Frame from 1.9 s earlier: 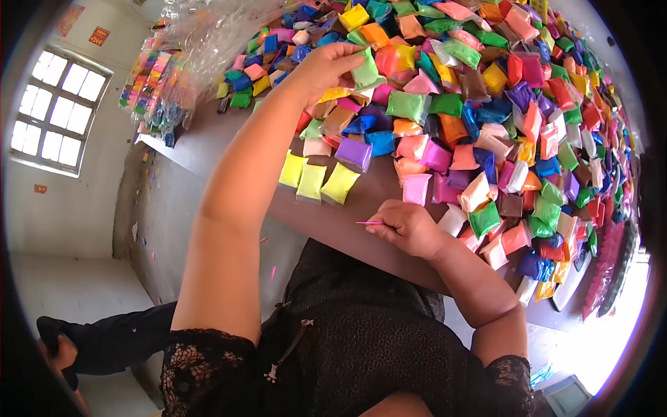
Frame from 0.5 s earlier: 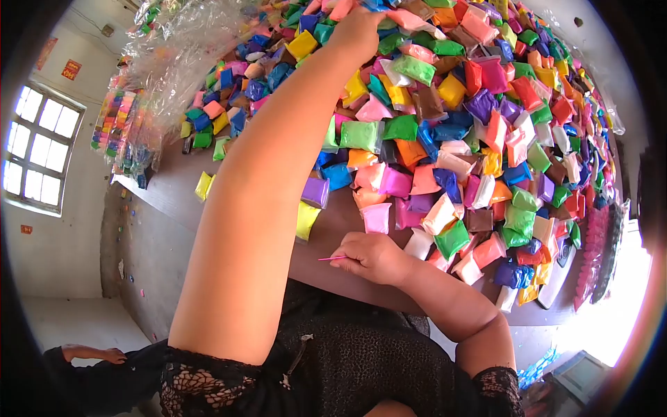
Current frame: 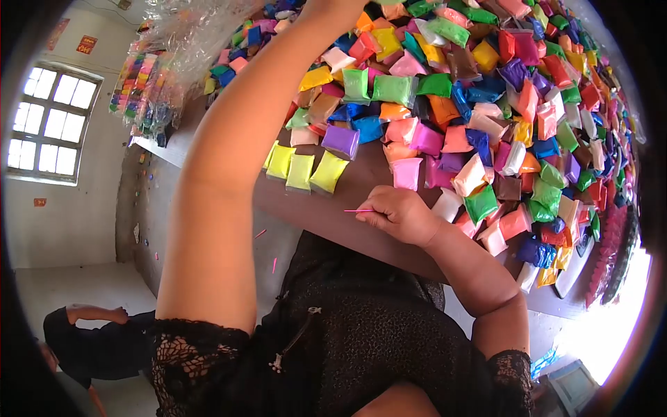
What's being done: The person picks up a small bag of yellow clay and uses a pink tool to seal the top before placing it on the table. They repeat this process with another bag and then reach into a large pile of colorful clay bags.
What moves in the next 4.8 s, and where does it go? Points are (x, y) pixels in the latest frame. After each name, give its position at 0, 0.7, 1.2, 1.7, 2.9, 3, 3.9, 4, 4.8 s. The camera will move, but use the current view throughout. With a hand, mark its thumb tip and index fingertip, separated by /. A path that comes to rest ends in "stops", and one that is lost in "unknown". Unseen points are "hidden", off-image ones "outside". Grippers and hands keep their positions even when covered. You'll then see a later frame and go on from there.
pink plastic tool: (359, 211) (400, 179) (366, 182) hidden hidden hidden hidden hidden hidden
green clay bag: (388, 2) (342, 170) (355, 199) (362, 190) hidden hidden hidden hidden hidden
yellow clay bag: (210, 85) (210, 85) (210, 85) (210, 85) (210, 85) (210, 85) (210, 85) (210, 85) (193, 115)
left hand: outside (327, 188)/(327, 177) (338, 221)/(345, 213) (339, 216)/(341, 207) (197, 126)/(195, 120) (201, 114)/(199, 108) (194, 113)/(191, 114) (195, 110)/(189, 107) (200, 111)/(185, 111)
right hand: (361, 220)/(364, 215) (392, 187)/(389, 186) (368, 194)/(375, 181) (364, 190)/(381, 173) (401, 231)/(400, 226) stops

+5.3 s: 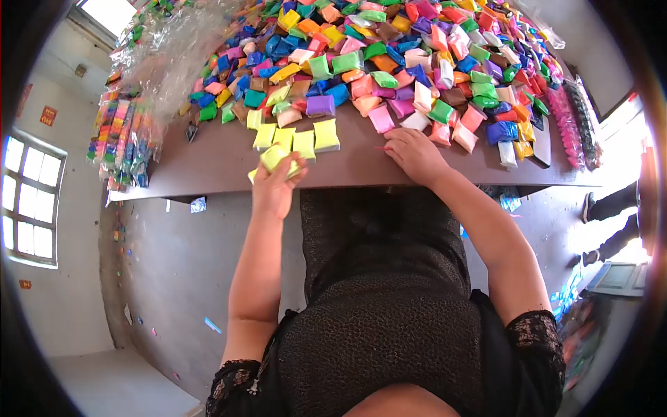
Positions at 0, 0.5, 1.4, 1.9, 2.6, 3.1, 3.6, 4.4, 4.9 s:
pink plastic tool: (381, 148) (396, 140) (411, 137) (412, 140) (410, 141) stops
yellow clay bag: (275, 157) (354, 152) (401, 149) (401, 151) (399, 150) stops
yellow clay bag: (255, 175) (255, 175) (255, 175) (237, 135) (232, 138) stops
yellow clay bag: (254, 119) (254, 119) (254, 119) (254, 119) (245, 115) (224, 136) (216, 143) stops
yellow clay bag: (278, 95) (278, 95) (278, 95) (278, 95) (278, 95) (278, 95) (278, 95) (273, 95) (303, 132)
yellow clay bag: (265, 136) (265, 136) (265, 136) (265, 136) (265, 136) (265, 136) (263, 138) (242, 138) (242, 138)
left hand: (284, 159)/(280, 146) (358, 160)/(353, 139) (215, 156)/(220, 144) (249, 135)/(245, 128) (249, 120)/(245, 111) (225, 140)/(225, 126) (270, 139)/(260, 125) (289, 119)/(280, 99) (297, 146)/(299, 135)
right hand: (389, 153)/(390, 147) (387, 152)/(388, 136) (404, 154)/(410, 145) (402, 158)/(409, 146) stops

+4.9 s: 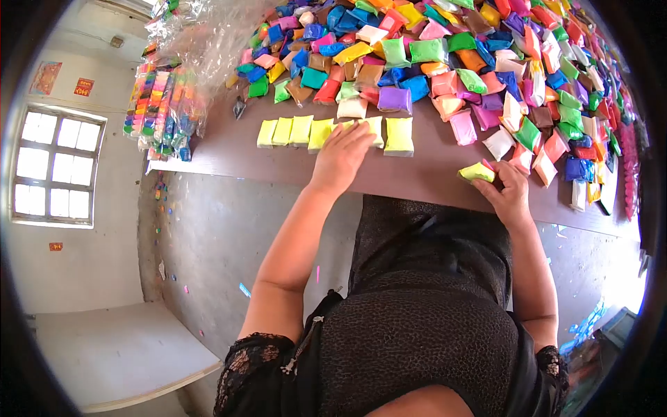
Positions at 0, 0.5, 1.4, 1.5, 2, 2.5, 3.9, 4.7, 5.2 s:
pink plastic tool: (488, 166) (487, 167) (488, 166) (488, 165) (490, 155) (506, 178) (555, 185) (567, 224) (555, 223)
yellow clay bag: (476, 172) (476, 174) (477, 173) (476, 173) (479, 168) (478, 194) (484, 207) (541, 240) (539, 212)
yellow clay bag: (399, 136) (404, 135) (385, 142) stops
left hand: (364, 147)/(369, 135) (410, 158)/(410, 131) (344, 148)/(333, 119) (350, 140)/(344, 114) (383, 121)/(373, 105) (476, 208)/(482, 188) (489, 205)/(492, 193) (545, 250)/(550, 223) (542, 217)/(543, 201)
right hand: (477, 182)/(487, 167) (476, 184)/(487, 168) (476, 184)/(487, 169) (476, 182)/(487, 167) (479, 177)/(488, 166) (496, 190)/(489, 181) (545, 189)/(538, 196) (558, 226)/(554, 225) (555, 231)/(549, 228)

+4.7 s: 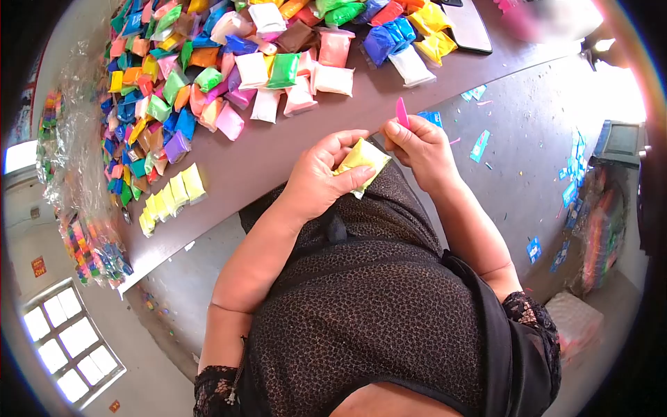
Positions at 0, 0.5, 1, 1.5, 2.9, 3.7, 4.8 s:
pink plastic tool: (402, 114) (390, 123) (353, 133) (343, 140) (342, 140) (346, 144) (385, 154)
yellow clay bag: (363, 165) (339, 136) (326, 130) (327, 135) (329, 141) (332, 141) (324, 142)
left hand: (371, 173)/(369, 134) (345, 139)/(340, 120) (328, 148)/(326, 127) (332, 154)/(332, 140) (334, 160)/(334, 147) (332, 159)/(323, 147) (332, 155)/(317, 132)
right hand: (386, 127)/(383, 130) (393, 134)/(389, 134) (367, 142)/(367, 131) (360, 150)/(359, 144) (357, 151)/(360, 145) (356, 146)/(358, 141) (375, 164)/(384, 157)

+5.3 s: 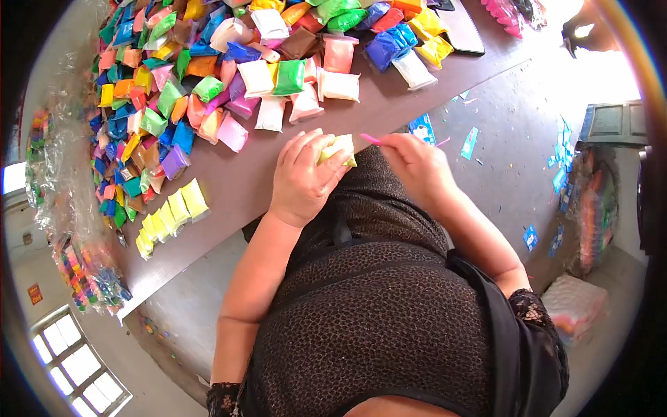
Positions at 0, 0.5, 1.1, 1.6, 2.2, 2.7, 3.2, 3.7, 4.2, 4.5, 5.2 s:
pink plastic tool: (371, 140) (364, 130) (378, 136) (420, 145) (324, 161) (319, 164) (319, 151) (352, 148) (321, 169) (315, 169) (346, 139)
yellow clay bag: (339, 151) (338, 152) (323, 153) (300, 157) (307, 166) (309, 170) (303, 174) (295, 170) (297, 166) (297, 167) (282, 169)
left hand: (341, 168)/(346, 150) (338, 168)/(347, 150) (331, 162)/(321, 141) (302, 161)/(303, 144) (320, 170)/(304, 156) (320, 171)/(306, 161) (318, 178)/(303, 168) (291, 160)/(276, 151) (302, 183)/(299, 175) (302, 183)/(299, 175) (290, 181)/(281, 162)
right hand: (386, 151)/(383, 140) (373, 147)/(370, 136) (366, 148)/(362, 131) (412, 155)/(418, 150) (336, 169)/(350, 169) (336, 167)/(348, 170) (332, 166)/(348, 168) (365, 159)/(365, 151) (336, 171)/(333, 164) (335, 173)/(332, 168) (332, 161)/(334, 152)

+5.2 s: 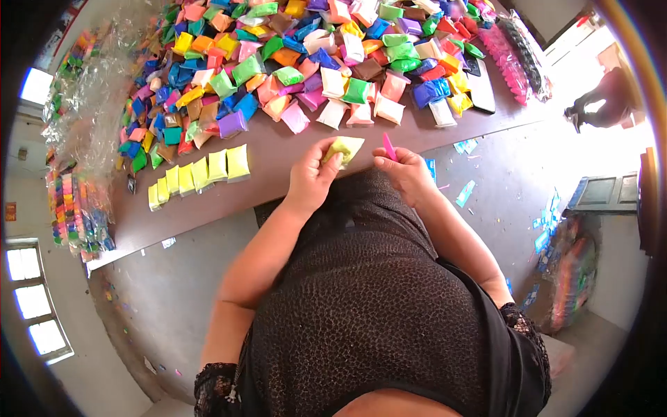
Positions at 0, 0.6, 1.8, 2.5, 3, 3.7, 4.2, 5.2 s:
pink plastic tool: (389, 147) (363, 159) (360, 130) (415, 145) (385, 143) (371, 143) (378, 140) (389, 143)
yellow clay bag: (343, 151) (348, 179) (335, 152) (336, 160) (347, 166) (343, 164) (344, 167) (352, 163)
left hand: (346, 162)/(344, 146) (344, 174)/(350, 167) (329, 138)/(342, 142) (327, 147)/(340, 148) (357, 169)/(353, 151) (350, 166)/(348, 149) (353, 171)/(350, 152) (335, 151)/(340, 149)
right hand: (376, 159)/(376, 155) (358, 176)/(353, 172) (355, 142)/(351, 151) (406, 150)/(408, 165) (371, 153)/(369, 157) (356, 157)/(356, 161) (360, 153)/(361, 152) (372, 152)/(370, 155)

